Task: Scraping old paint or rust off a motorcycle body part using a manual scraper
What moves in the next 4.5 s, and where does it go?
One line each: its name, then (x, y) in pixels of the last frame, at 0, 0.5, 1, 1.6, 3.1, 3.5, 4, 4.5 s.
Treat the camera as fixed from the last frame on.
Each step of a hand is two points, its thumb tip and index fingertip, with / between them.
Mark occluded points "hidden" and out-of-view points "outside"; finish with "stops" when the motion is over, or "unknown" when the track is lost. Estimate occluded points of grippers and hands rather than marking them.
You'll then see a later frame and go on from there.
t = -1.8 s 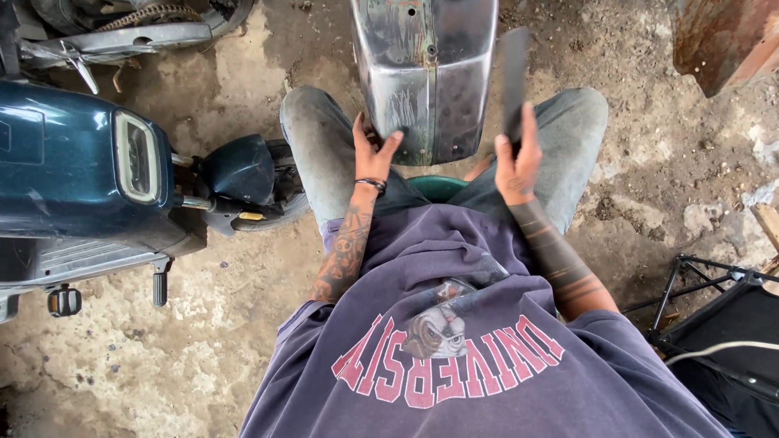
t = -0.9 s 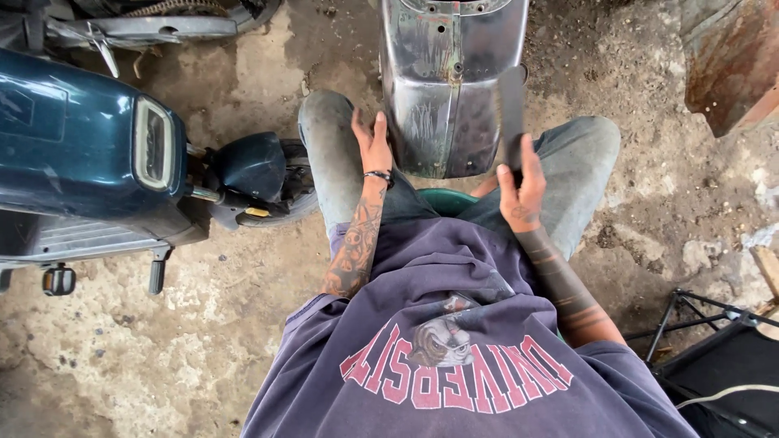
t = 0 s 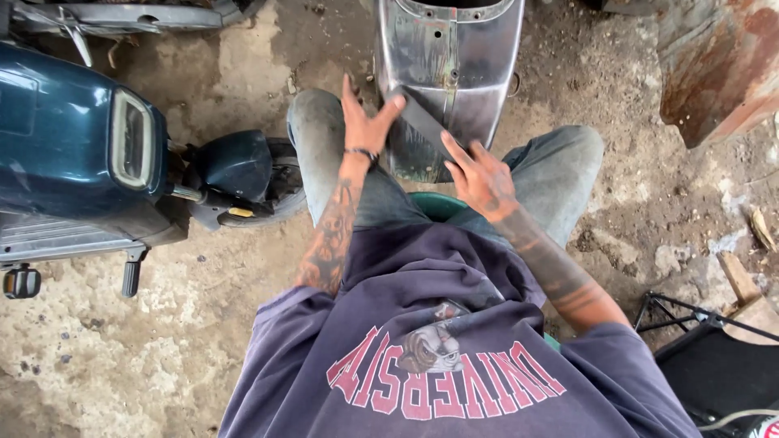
flat dark metal scraper blade: (426, 123) (434, 75) (446, 168) (468, 145) (478, 137) (472, 143) (474, 141) (469, 147)
left hand: (401, 97)/(342, 75) (415, 49)/(340, 5) (423, 148)/(365, 109) (374, 129)/(366, 119) (430, 154)/(375, 116) (379, 122)/(372, 115) (377, 123)/(380, 118) (378, 124)/(384, 120)
right hand: (450, 162)/(445, 132) (453, 127)/(459, 94) (467, 198)/(462, 172) (478, 176)/(492, 144) (490, 170)/(504, 140) (487, 169)/(494, 144) (491, 171)/(492, 150) (486, 170)/(485, 153)

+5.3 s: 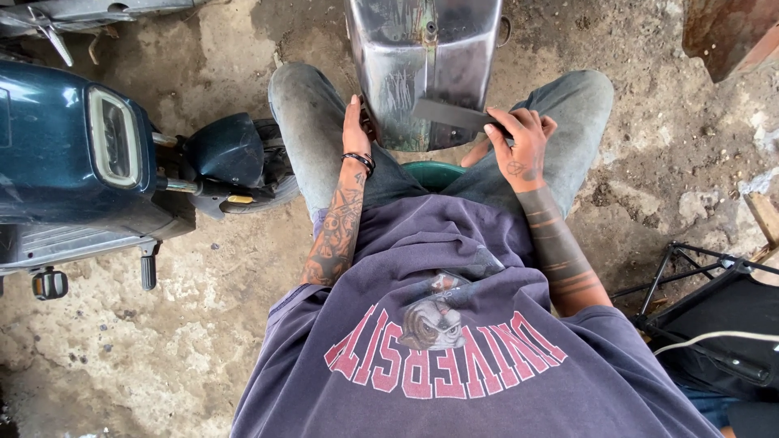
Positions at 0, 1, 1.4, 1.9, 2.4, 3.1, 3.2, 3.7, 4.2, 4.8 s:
flat dark metal scraper blade: (459, 117) (462, 129) (451, 129) (459, 126) (477, 110) (481, 98) (510, 77) (475, 105) (446, 132) (479, 101)
left hand: (353, 101)/(362, 97) (359, 97)/(360, 99) (358, 97)/(360, 96) (362, 96)/(361, 95) (371, 98)/(372, 98) (371, 99)/(372, 102) (369, 100)/(371, 104) (369, 101)/(373, 106) (369, 99)/(375, 107) (376, 103)/(376, 95)
right hand: (483, 127)/(485, 113) (491, 124)/(488, 111) (479, 126)/(477, 116) (482, 130)/(483, 116) (499, 120)/(504, 108) (503, 113)/(509, 102) (525, 104)/(532, 93) (500, 116)/(505, 103) (477, 130)/(482, 117) (502, 113)/(511, 102)

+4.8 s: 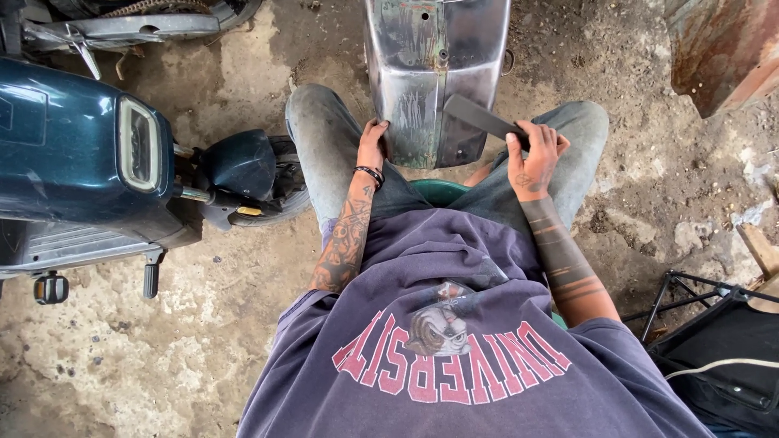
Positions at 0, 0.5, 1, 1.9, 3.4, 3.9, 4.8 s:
flat dark metal scraper blade: (484, 120) (456, 147) (471, 129) (454, 146) (456, 87) (449, 96) (446, 103)
right hand: (505, 132)/(514, 123) (484, 144)/(493, 133) (489, 140)/(497, 131) (484, 144)/(491, 134) (489, 88)/(491, 77) (480, 93)/(481, 82) (476, 110)/(481, 98)

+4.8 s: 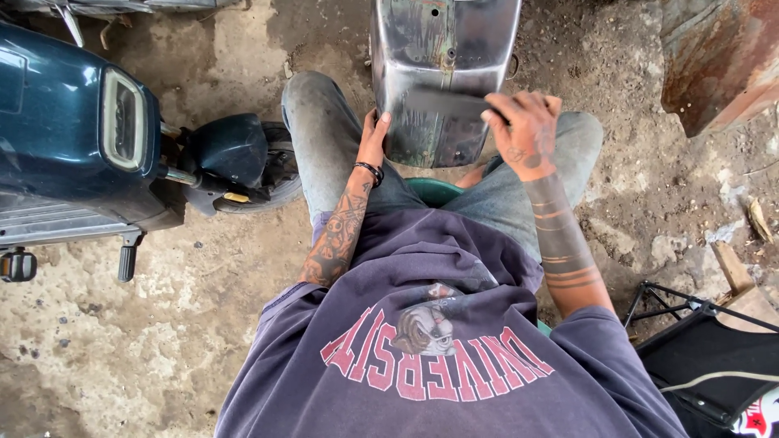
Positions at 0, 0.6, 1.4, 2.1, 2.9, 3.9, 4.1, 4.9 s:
flat dark metal scraper blade: (452, 105) (439, 131) (441, 109) (441, 127) (442, 138) (444, 123) (442, 124) (437, 129)
left hand: (390, 112)/(380, 108) (409, 122)/(378, 108) (415, 79)/(351, 51) (413, 104)/(355, 70) (420, 112)/(367, 83) (380, 113)/(366, 100) (380, 113)/(367, 100) (390, 110)/(363, 94)
right hand: (482, 114)/(487, 102) (463, 144)/(471, 133) (446, 141)/(463, 149) (450, 155)/(473, 160) (453, 170)/(467, 153) (455, 170)/(452, 141) stops

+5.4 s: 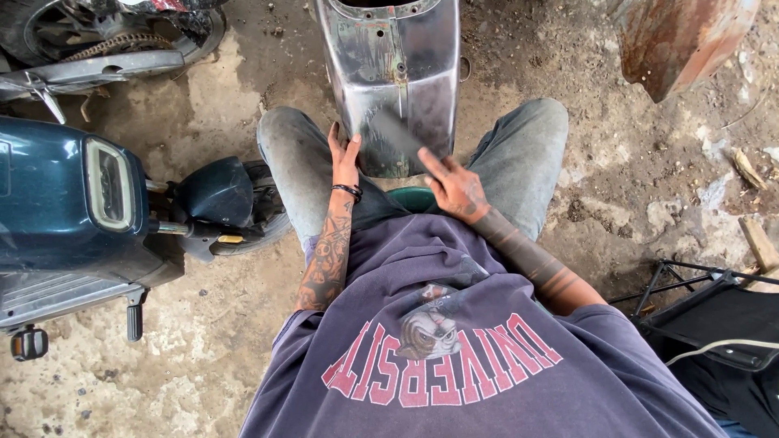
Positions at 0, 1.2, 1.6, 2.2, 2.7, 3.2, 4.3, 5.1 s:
flat dark metal scraper blade: (402, 140) (404, 139) (401, 142) (395, 151) (394, 152) (392, 153) (387, 159) (395, 145)
left hand: (357, 132)/(332, 121) (359, 134)/(335, 122) (354, 133)/(333, 124) (314, 135)/(336, 127) (315, 132)/(337, 125) (316, 131)/(338, 124) (321, 135)/(337, 128) (326, 131)/(337, 128)
right hand: (429, 179)/(421, 149) (427, 178)/(417, 153) (425, 182)/(414, 156) (425, 183)/(411, 160) (425, 183)/(410, 161) (424, 183)/(410, 161) (421, 186)/(403, 165) (422, 181)/(407, 158)

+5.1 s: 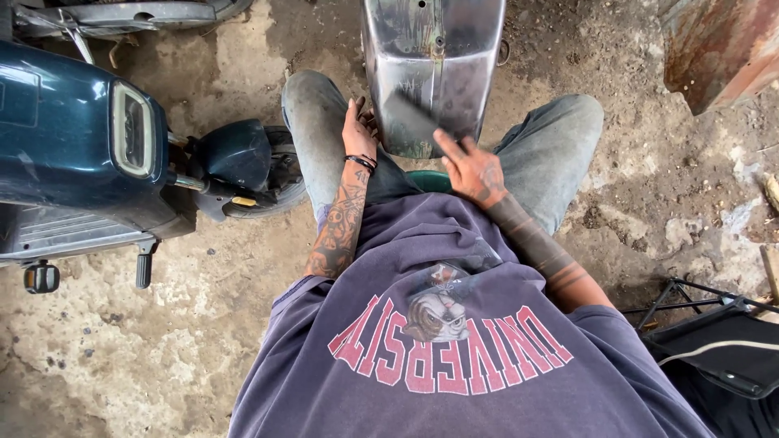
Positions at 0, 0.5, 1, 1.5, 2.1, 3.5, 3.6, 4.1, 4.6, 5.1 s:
flat dark metal scraper blade: (421, 122) (405, 142) (422, 122) (433, 110) (431, 115) (516, 82) (512, 83) (505, 86) (528, 81) (420, 62)
left hand: (352, 100)/(363, 99) (361, 99)/(371, 95) (361, 100)/(371, 96) (361, 100)/(370, 96) (364, 101)/(371, 95) (439, 78)/(405, 26) (402, 33)/outside (452, 132)/(424, 84) (391, 32)/(368, 4) (376, 94)/(377, 92)
right hand: (444, 162)/(431, 136) (441, 165)/(427, 141) (447, 160)/(438, 133) (450, 154)/(446, 124) (450, 157)/(444, 130) (496, 128)/(524, 100) (493, 130)/(521, 103) (488, 130)/(514, 103) (496, 130)/(530, 99) (434, 114)/(438, 84)

